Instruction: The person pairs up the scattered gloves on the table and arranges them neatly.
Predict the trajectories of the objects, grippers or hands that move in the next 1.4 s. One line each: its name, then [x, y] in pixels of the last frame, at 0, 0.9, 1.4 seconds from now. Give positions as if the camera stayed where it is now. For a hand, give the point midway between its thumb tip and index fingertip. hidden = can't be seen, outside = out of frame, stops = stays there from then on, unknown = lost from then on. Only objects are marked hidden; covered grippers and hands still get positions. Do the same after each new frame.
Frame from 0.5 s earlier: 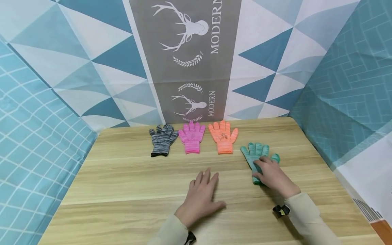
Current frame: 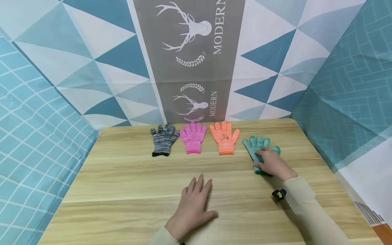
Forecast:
teal green glove: [260, 150] [253, 134] [251, 132]
left hand: [211, 198] [188, 199] [178, 193]
right hand: [252, 159] [248, 141] [245, 139]

